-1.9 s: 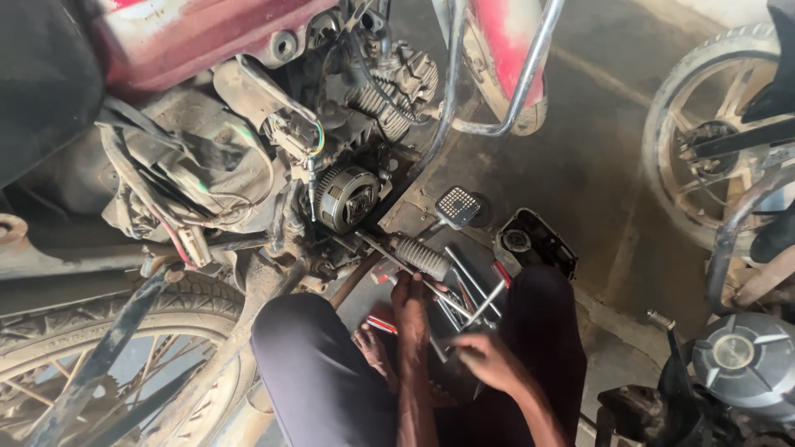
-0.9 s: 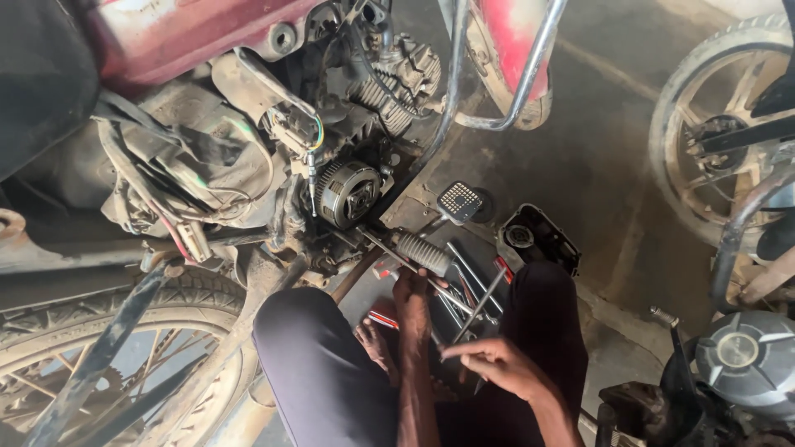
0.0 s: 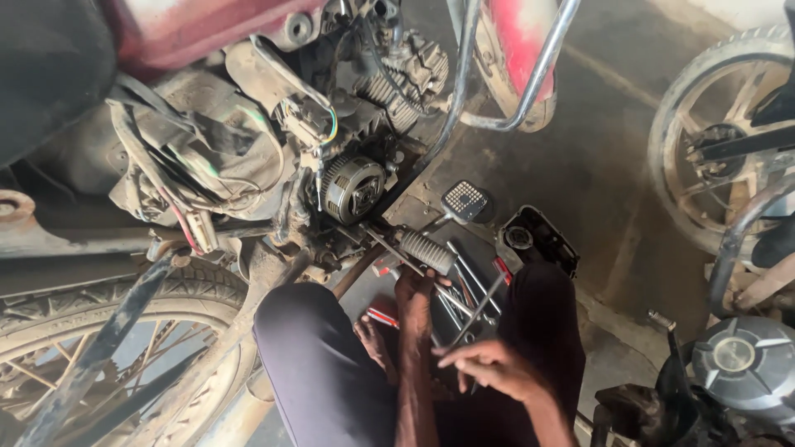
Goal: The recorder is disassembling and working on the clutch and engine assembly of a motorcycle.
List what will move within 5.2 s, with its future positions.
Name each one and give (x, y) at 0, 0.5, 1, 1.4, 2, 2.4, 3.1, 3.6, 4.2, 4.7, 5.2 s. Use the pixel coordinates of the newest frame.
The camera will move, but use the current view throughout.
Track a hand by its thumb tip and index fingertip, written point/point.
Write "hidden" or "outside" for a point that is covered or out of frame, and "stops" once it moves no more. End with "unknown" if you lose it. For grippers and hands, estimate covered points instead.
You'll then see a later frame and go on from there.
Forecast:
steel T-handle socket wrench: (440, 288) (433, 285) (436, 287) (436, 287) (435, 288) (436, 291) (434, 298) (437, 313) stops
small steel bolt: hidden hidden hidden hidden hidden hidden hidden (420, 255) (412, 255) (443, 323) (453, 342)
left hand: (433, 268)/(432, 261) (431, 270)/(427, 260) (432, 269)/(429, 260) (431, 268)/(428, 261) (429, 269)/(432, 264) (434, 280)/(437, 267) (441, 297)/(445, 293) (449, 283)/(446, 282) (450, 304)/(454, 301) (447, 307)/(452, 305) (427, 357)/(432, 354)
right hand: (465, 359)/(451, 356) (453, 363)/(440, 358) (463, 355)/(452, 347) (465, 338)/(451, 334) (498, 306)/(477, 314) (495, 302)/(484, 313) (439, 276)/(445, 267) (417, 262)/(416, 246) (428, 254)/(412, 241) (442, 336)/(425, 299) (448, 371)/(450, 319)

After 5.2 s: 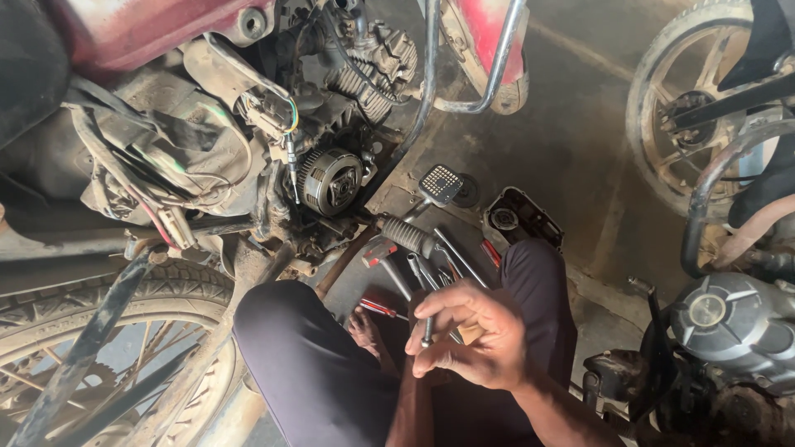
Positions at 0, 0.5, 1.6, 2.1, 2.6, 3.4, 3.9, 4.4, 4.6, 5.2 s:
small steel bolt: (429, 332) (439, 345) (453, 367) (460, 362) (456, 367) (450, 360) (394, 178) hidden hidden hidden
left hand: (420, 351)/(426, 348) (441, 300)/(446, 299) (443, 299)/(445, 298) (444, 300)/(446, 300) (445, 299)/(444, 299) (443, 300)/(448, 299) (447, 298)/(451, 298) (453, 284)/(443, 289) (453, 286)/(444, 292) (449, 294)/(441, 296)
right hand: (424, 360)/(425, 309) (432, 387)/(435, 325) (466, 395)/(466, 350) (476, 383)/(483, 321) (483, 384)/(477, 316) (480, 361)/(458, 322) (394, 161)/(393, 168) (368, 181)/(372, 180) (369, 184)/(372, 182) (409, 177)/(410, 180)

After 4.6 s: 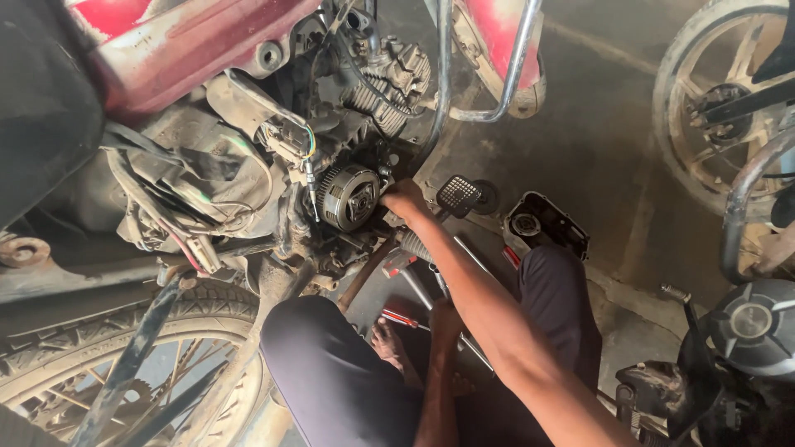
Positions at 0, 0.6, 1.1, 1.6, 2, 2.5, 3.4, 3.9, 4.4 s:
curved black metal guard plate: hidden (399, 209) (445, 263) (515, 212) (474, 249) (487, 253) (489, 257) (493, 255) (493, 248)
left hand: (470, 298)/(460, 303) (466, 305)/(458, 307) (462, 313)/(460, 309) (464, 314)/(466, 307) (467, 311)/(466, 307) (470, 311)/(468, 312) (475, 312)/(470, 314) stops
right hand: (381, 198)/(384, 196) (419, 193)/(420, 196) (484, 244)/(486, 250) (531, 224)/(528, 225) (482, 259)/(480, 264) (491, 266)/(500, 268) (451, 270)/(451, 259) (476, 259)/(477, 257) (472, 266)/(473, 266)

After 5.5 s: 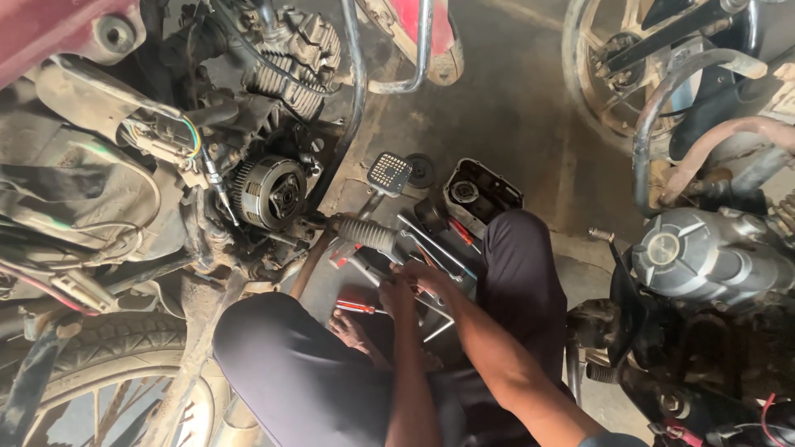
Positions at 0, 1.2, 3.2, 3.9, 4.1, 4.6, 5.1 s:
steel T-handle socket wrench: (420, 300) (407, 274) (596, 204) (440, 297) (377, 352) (416, 305) (392, 266)
left hand: (397, 265)/(401, 280) (395, 262)/(393, 266) unknown
right hand: (390, 265)/(405, 280) (418, 242)/(419, 255) (670, 101)/(656, 129) (446, 323)/(388, 247) (387, 353)/(354, 343) (439, 368)/(433, 375) (463, 270)/(437, 271)

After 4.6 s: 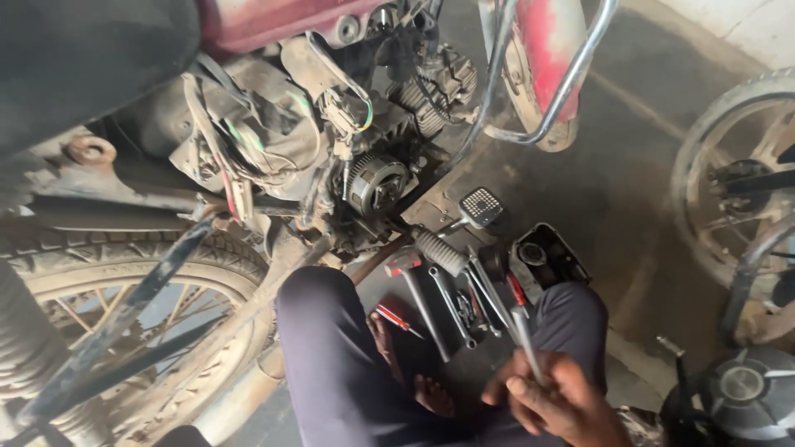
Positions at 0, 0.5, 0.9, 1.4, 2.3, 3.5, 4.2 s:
steel T-handle socket wrench: (509, 323) (489, 285) (473, 272) (466, 270) (466, 270) (479, 270) (488, 258)
left hand: (250, 265)/(243, 248) (258, 223)/(245, 209) (307, 239)/(278, 228) (336, 281)/(347, 269) (546, 281)/(523, 237) (542, 250)/(535, 248) (511, 248)/(497, 252)
right hand: (516, 383)/(505, 388) (559, 310)/(527, 305) (542, 296)/(505, 291) (534, 295)/(499, 290) (514, 308)/(509, 300) (518, 312)/(514, 297) (547, 287)/(525, 284)

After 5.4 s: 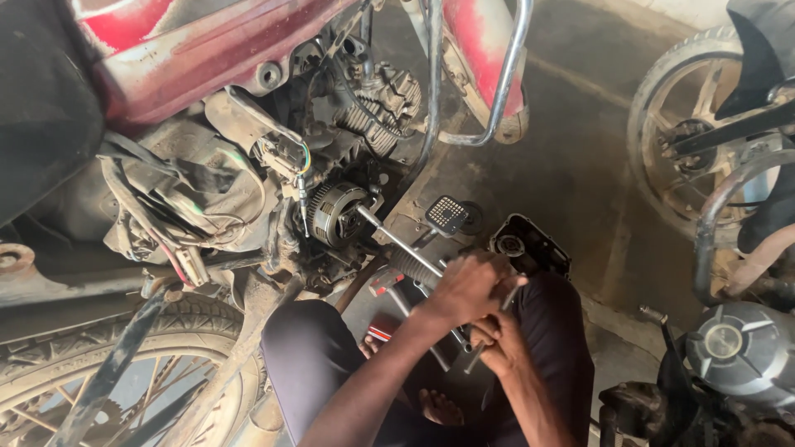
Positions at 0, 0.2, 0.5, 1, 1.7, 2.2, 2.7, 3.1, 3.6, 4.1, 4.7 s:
steel T-handle socket wrench: (435, 271) (444, 267) (449, 263) (459, 259) (445, 277) (439, 273) (436, 272) (436, 276) (435, 272) (432, 273) (445, 282)
left hand: (517, 283)/(499, 281) (556, 303)/(543, 256) (563, 282)/(559, 256) (572, 287)/(554, 317) (488, 254)/(461, 276) (466, 250)/(448, 265) (459, 261)/(446, 266) (476, 260)/(458, 265) (477, 269)/(461, 272) (476, 261)/(453, 273) (484, 272)/(465, 275)
right hand: (492, 305)/(492, 308) (502, 302)/(496, 299) (500, 291)/(497, 285) (521, 280)/(508, 264) (488, 315)/(481, 297) (483, 301)/(475, 290) (498, 301)/(464, 296) (474, 304)/(464, 295) (474, 309)/(469, 285) (467, 310)/(460, 282) (481, 317)/(477, 296)

